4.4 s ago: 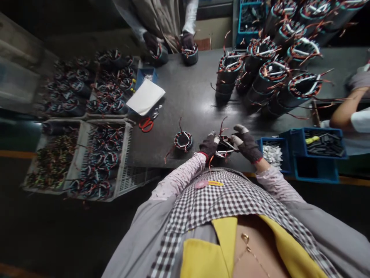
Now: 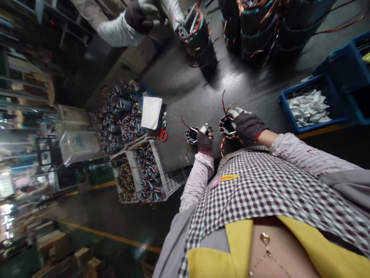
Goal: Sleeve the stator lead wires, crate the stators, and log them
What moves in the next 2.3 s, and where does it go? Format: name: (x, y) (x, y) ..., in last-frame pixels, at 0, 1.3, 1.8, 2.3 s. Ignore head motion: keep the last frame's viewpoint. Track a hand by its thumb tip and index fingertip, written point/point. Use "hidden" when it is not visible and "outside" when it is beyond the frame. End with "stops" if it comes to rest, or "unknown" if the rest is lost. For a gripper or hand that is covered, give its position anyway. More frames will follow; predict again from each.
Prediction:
right hand: (230, 123)/(227, 112) (226, 134)/(223, 128) (222, 141)/(227, 146) (227, 131)/(230, 130)

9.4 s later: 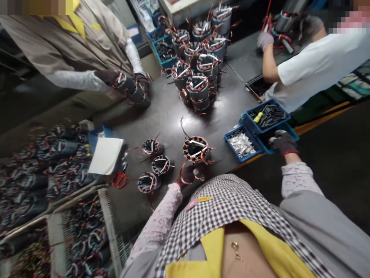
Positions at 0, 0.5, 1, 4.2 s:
wound stator with copper leads: hidden (185, 179) (191, 169) (189, 166)
small black insulating sleeve: hidden (202, 150) (206, 167) hidden
right hand: (270, 140)/(271, 137) (204, 151)/(207, 146) (215, 164)/(214, 160) (209, 161)/(207, 161)

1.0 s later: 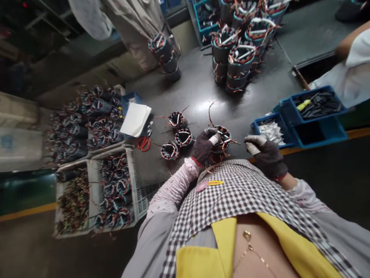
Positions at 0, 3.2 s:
left hand: (222, 131)/(215, 130) (216, 138)/(212, 127)
right hand: (245, 141)/(244, 138) (231, 141)/(228, 141)

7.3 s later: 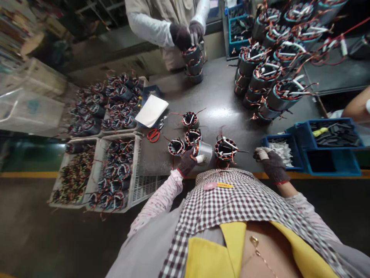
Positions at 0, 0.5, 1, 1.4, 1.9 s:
wound stator with copper leads: (203, 154) (177, 151) (178, 146) stops
left hand: (209, 155)/(202, 154) (183, 151)/(181, 148) (225, 144)/(221, 138) (219, 155)/(224, 151) (221, 156)/(226, 155)
right hand: (258, 149)/(255, 153) (221, 141)/(225, 140) (237, 127)/(236, 132) (227, 142)/(229, 143) (225, 139)/(227, 141)

